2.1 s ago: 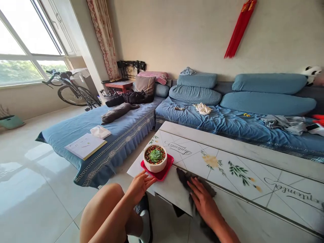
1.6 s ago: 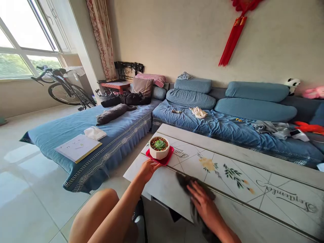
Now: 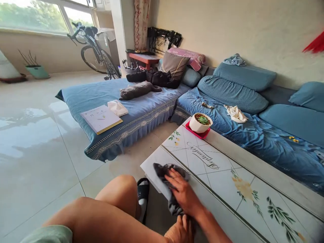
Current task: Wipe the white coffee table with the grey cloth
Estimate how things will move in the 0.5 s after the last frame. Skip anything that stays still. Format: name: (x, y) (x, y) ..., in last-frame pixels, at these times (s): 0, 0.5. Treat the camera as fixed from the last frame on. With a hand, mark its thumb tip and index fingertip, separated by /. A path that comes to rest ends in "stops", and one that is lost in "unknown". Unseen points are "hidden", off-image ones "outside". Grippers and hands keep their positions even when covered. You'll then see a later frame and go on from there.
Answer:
left hand: (191, 231)/(196, 223) (183, 218)/(196, 214)
right hand: (174, 182)/(166, 172) (166, 182)/(155, 171)

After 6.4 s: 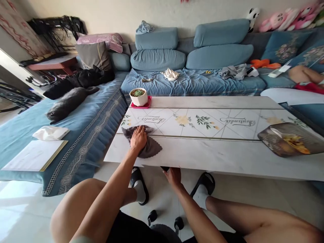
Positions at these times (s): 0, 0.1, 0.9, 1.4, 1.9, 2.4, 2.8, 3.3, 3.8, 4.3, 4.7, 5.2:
grey cloth: (143, 142) (149, 139) (167, 147) (151, 143) (153, 147) (143, 141) (151, 148) (147, 145) (150, 146) (146, 147) (157, 146) (154, 148)
black smartphone: (165, 169) (165, 169) (163, 171) (158, 173) (159, 183) (161, 199) (161, 199) (164, 192) stops
left hand: (146, 133)/(147, 128) (151, 131)/(152, 126) (166, 138)/(167, 130) (150, 135)/(149, 128) (154, 139)/(156, 131) (147, 134)/(148, 128) (151, 140)/(154, 132) (147, 137)/(149, 130) (150, 139)/(152, 132) (146, 139)/(148, 131) (155, 139)/(157, 131) (153, 141)/(156, 133)
right hand: (165, 171)/(168, 164) (163, 170)/(166, 163) (161, 175)/(164, 172) (157, 167)/(157, 170) unknown

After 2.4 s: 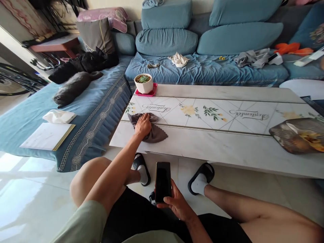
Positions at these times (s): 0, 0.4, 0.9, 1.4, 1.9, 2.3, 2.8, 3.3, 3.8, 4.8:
grey cloth: (148, 129) (155, 136) (151, 133) (154, 134) (150, 134) (161, 134) (158, 136) (163, 129) (148, 126) (144, 126)
black smartphone: (163, 182) (162, 182) (166, 176) (166, 176) (165, 176) (165, 175) (165, 175) (166, 173) (165, 173) (164, 168)
left hand: (152, 122)/(152, 116) (155, 128)/(158, 120) (152, 125)/(154, 118) (154, 127)/(157, 120) (150, 127)/(152, 119) (159, 127)/(161, 119) (157, 129)/(161, 122) (162, 125)/(164, 118) (148, 121)/(149, 115) (143, 120)/(144, 114)
right hand: (165, 198)/(164, 178) (164, 195)/(161, 178) (165, 190)/(165, 173) (165, 192)/(166, 172) (164, 191)/(164, 173) (164, 187)/(164, 172) (165, 189)/(165, 171) (168, 185)/(167, 171) (170, 181)/(167, 169) (170, 166)/(165, 163)

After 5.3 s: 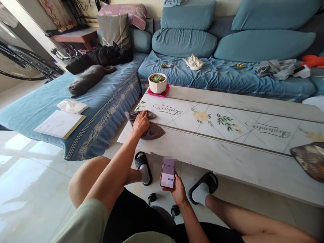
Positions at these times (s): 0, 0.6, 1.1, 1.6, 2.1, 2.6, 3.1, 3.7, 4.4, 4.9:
grey cloth: (146, 126) (148, 127) (149, 126) (138, 130) (140, 134) (149, 140) (158, 138) (141, 134) (142, 129) (139, 128)
left hand: (147, 120)/(148, 113) (149, 121)/(150, 115) (148, 119)/(149, 112) (139, 122)/(141, 115) (143, 128)/(146, 120) (150, 133)/(155, 125) (159, 130)/(162, 123) (143, 127)/(146, 120) (143, 122)/(144, 116) (141, 122)/(142, 115)

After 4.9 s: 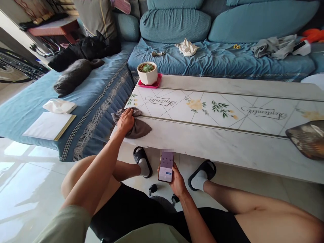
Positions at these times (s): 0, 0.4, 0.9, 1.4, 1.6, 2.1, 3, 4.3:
grey cloth: (132, 124) (136, 130) (132, 126) (131, 128) (134, 122) (136, 121) (135, 127) (135, 125)
black smartphone: (166, 166) (164, 165) (164, 167) (162, 166) (163, 168) (164, 167) (165, 168) (162, 152)
left hand: (133, 117)/(135, 110) (137, 123)/(141, 115) (134, 118)/(136, 110) (133, 121)/(135, 113) (133, 117)/(134, 108) (136, 116)/(137, 109) (135, 120)/(138, 112) (134, 118)/(136, 110)
right hand: (172, 166)/(167, 161) (170, 169)/(166, 160) (170, 174)/(165, 162) (167, 175)/(163, 162) (167, 175)/(164, 163) (167, 175)/(164, 163) (168, 167)/(165, 161) (169, 145)/(163, 148)

